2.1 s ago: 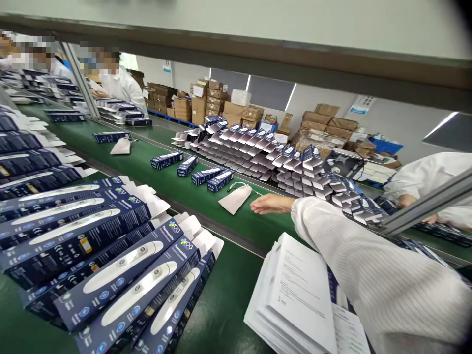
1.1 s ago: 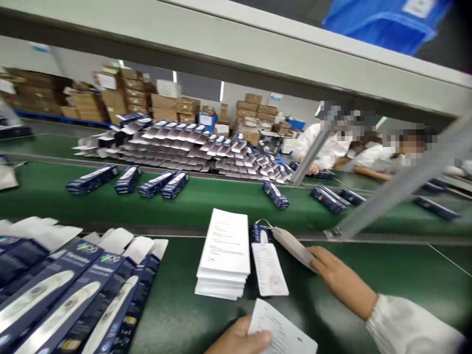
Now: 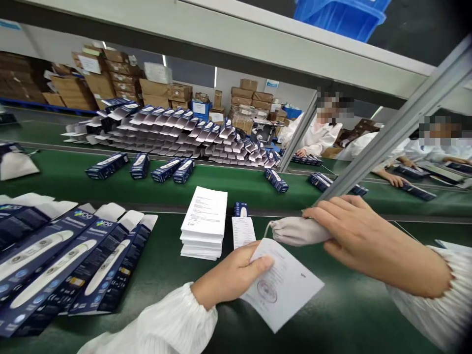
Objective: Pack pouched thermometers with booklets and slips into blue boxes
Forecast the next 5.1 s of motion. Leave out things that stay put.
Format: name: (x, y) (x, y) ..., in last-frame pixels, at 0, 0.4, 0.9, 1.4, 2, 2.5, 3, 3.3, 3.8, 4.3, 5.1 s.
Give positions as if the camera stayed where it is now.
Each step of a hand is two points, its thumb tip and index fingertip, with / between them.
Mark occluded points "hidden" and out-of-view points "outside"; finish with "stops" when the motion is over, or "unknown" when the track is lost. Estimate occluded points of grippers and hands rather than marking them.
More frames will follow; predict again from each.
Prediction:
grey drawstring pouch: (302, 231) (221, 227) (171, 250) (161, 265) (187, 253) (199, 244) (224, 218) (241, 192) (192, 236) (183, 268) hidden
white booklet with stamped slip: (280, 283) (209, 289) (155, 257) (146, 269) (180, 281) (189, 270) (216, 243) (223, 207) (178, 253) (175, 274) hidden
blue thermometer box: (105, 267) (105, 267) (105, 267) (105, 267) (122, 249) (126, 260) (170, 285) (189, 266) (171, 281) (154, 297) (168, 284)
left hand: (271, 257)/(280, 249) (205, 253)/(218, 253) (163, 257)/(177, 232) (170, 266)/(158, 239) (129, 265)/(131, 247) (133, 271)/(127, 247) (180, 276)/(168, 260) (206, 274)/(193, 243) (201, 262)/(194, 236) (188, 283)/(178, 246) (189, 292)/(192, 278)
right hand: (331, 237)/(307, 223) (221, 249)/(217, 223) (177, 268)/(185, 230) (180, 290)/(181, 247) (178, 285)/(185, 268) (188, 270)/(197, 252) (212, 243)/(218, 224) (214, 219)/(228, 196) (209, 235)/(207, 204) (213, 245)/(199, 237) (195, 293)/(187, 265)

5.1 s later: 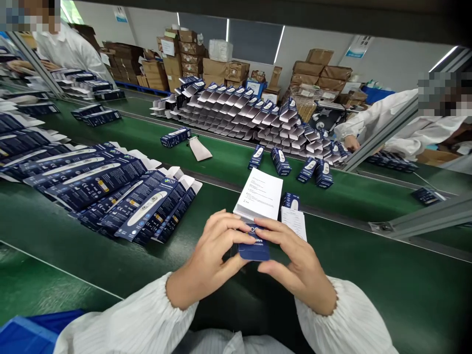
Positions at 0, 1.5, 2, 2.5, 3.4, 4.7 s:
blue thermometer box: (253, 244) (318, 187) (405, 190) stops
grey drawstring pouch: (200, 149) (200, 149) (200, 149) (200, 149) (200, 149) (360, 214)
white instruction booklet: (261, 193) (261, 193) (268, 183) (280, 203) (307, 293) (326, 287)
white slip with red stamp: (294, 222) (294, 222) (301, 223) (299, 224) (312, 260) (303, 270)
left hand: (249, 257)/(255, 246) (282, 214)/(279, 194) (274, 194)/(275, 194) (281, 191)/(278, 199) (297, 235)/(309, 240) (305, 271)/(311, 276)
right hand: (257, 260)/(253, 233) (334, 185)/(330, 190) (298, 240)/(294, 221) (294, 246)/(296, 241) (301, 273)/(305, 284) (362, 236)/(366, 231)

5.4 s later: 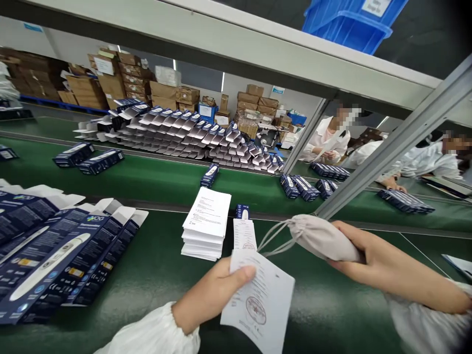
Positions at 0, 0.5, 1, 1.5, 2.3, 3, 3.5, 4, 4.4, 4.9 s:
grey drawstring pouch: (324, 239) (209, 232) (178, 262) (159, 261) (217, 230) (220, 225) (200, 258) (203, 249) hidden hidden
white instruction booklet: (277, 310) (188, 266) (204, 253) (157, 290) (218, 249) (209, 238) (196, 259) hidden hidden hidden
white slip with red stamp: (254, 295) (177, 260) hidden hidden hidden hidden hidden hidden hidden hidden
blue thermometer box: (52, 265) (52, 265) (52, 265) (52, 265) (188, 287) (199, 265) (186, 274) (200, 257) (195, 260) (190, 261)
left hand: (258, 266)/(268, 272) (179, 241)/(191, 230) (188, 251)/(189, 230) (155, 270)/(164, 235) (190, 273)/(181, 264) (217, 261)/(209, 234) (212, 270)/(204, 236) (198, 257)/(197, 232) (201, 265)/(208, 257) (197, 271)/(203, 256)
right hand: (326, 258)/(307, 235) (203, 250)/(207, 224) (196, 269)/(204, 231) (164, 296)/(162, 267) (213, 255)/(218, 236) (212, 249)/(220, 227) (215, 250)/(207, 254) (214, 250)/(211, 234) (209, 264)/(203, 248) (214, 266)/(209, 253)

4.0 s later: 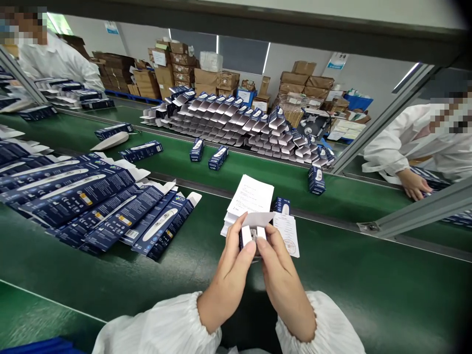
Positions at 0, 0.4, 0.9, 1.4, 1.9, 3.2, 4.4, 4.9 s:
blue thermometer box: (254, 242) (257, 245) (254, 245) (255, 245) (319, 192) (380, 187) stops
white instruction booklet: (251, 197) (251, 197) (251, 197) (251, 197) (251, 197) (242, 239) (254, 279) (273, 285)
left hand: (246, 241)/(245, 216) (250, 249)/(259, 243) (246, 253)/(254, 241) (249, 262)/(248, 230) (252, 218)/(259, 201) (237, 216)/(236, 210) (253, 251)/(255, 249) (270, 252)/(275, 254)
right hand: (262, 237)/(257, 220) (258, 250)/(254, 233) (262, 253)/(259, 239) (258, 266)/(256, 251) (345, 196)/(341, 203) (288, 252)/(287, 245) (290, 255)/(287, 246) (303, 227)/(302, 234)

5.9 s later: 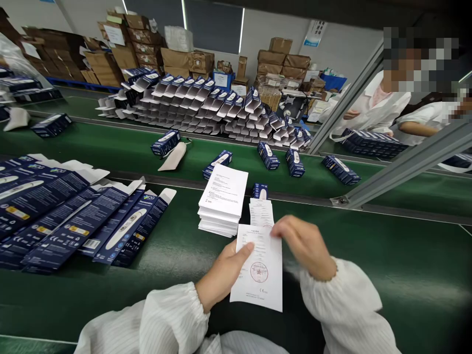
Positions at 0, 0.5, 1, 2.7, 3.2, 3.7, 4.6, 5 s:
grey drawstring pouch: (174, 157) (174, 157) (174, 157) (219, 150) (309, 179) (317, 229) hidden hidden
white instruction booklet: (271, 280) (286, 279) (285, 273) hidden (286, 270) (285, 294) (272, 306) (228, 275)
white slip with red stamp: (256, 261) (266, 271) (259, 268) hidden (263, 257) (280, 283) (261, 326) (189, 284)
left hand: (256, 243)/(263, 240) (268, 261)/(274, 260) (264, 259)/(273, 259) unknown
right hand: (278, 221)/(275, 233) (281, 197)/(279, 200) (279, 198)/(277, 201) (242, 156)/(244, 158) (330, 190)/(326, 191) (302, 228)/(302, 222) (368, 263)/(355, 238) (244, 222)/(245, 199)

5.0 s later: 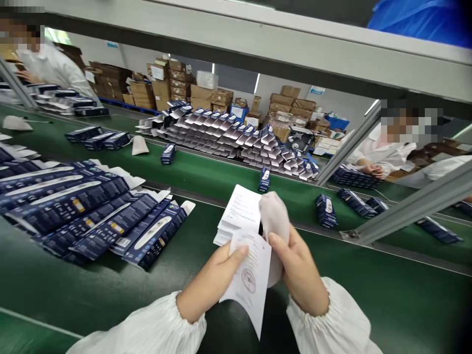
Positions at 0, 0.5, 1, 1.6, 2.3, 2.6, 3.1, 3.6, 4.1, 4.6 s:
grey drawstring pouch: (274, 228) (229, 234) (209, 243) (220, 236) (295, 195) (307, 191) (262, 228) (253, 242) (253, 241) hidden
white instruction booklet: (251, 285) (218, 239) (204, 247) (217, 266) (284, 237) (279, 214) (247, 237) (243, 244) (241, 245) hidden
blue thermometer box: (153, 234) (153, 234) (153, 234) (179, 230) (240, 257) (244, 254) (237, 254) (236, 256) (252, 253) (252, 246)
left hand: (245, 242)/(251, 237) (234, 237)/(239, 222) (220, 250)/(215, 222) (176, 240)/(177, 220) (242, 259)/(229, 220) (253, 261)/(245, 232) (255, 254)/(252, 225) (258, 261)/(252, 229) (246, 253)/(243, 223) (247, 249)/(254, 235)
right hand: (271, 234)/(269, 216) (229, 251)/(238, 221) (217, 270)/(220, 236) (220, 264)/(222, 249) (285, 234)/(280, 220) (271, 226)/(281, 207) (268, 231)/(261, 225) (264, 239)/(249, 237) (271, 240)/(260, 227) (258, 249)/(255, 233)

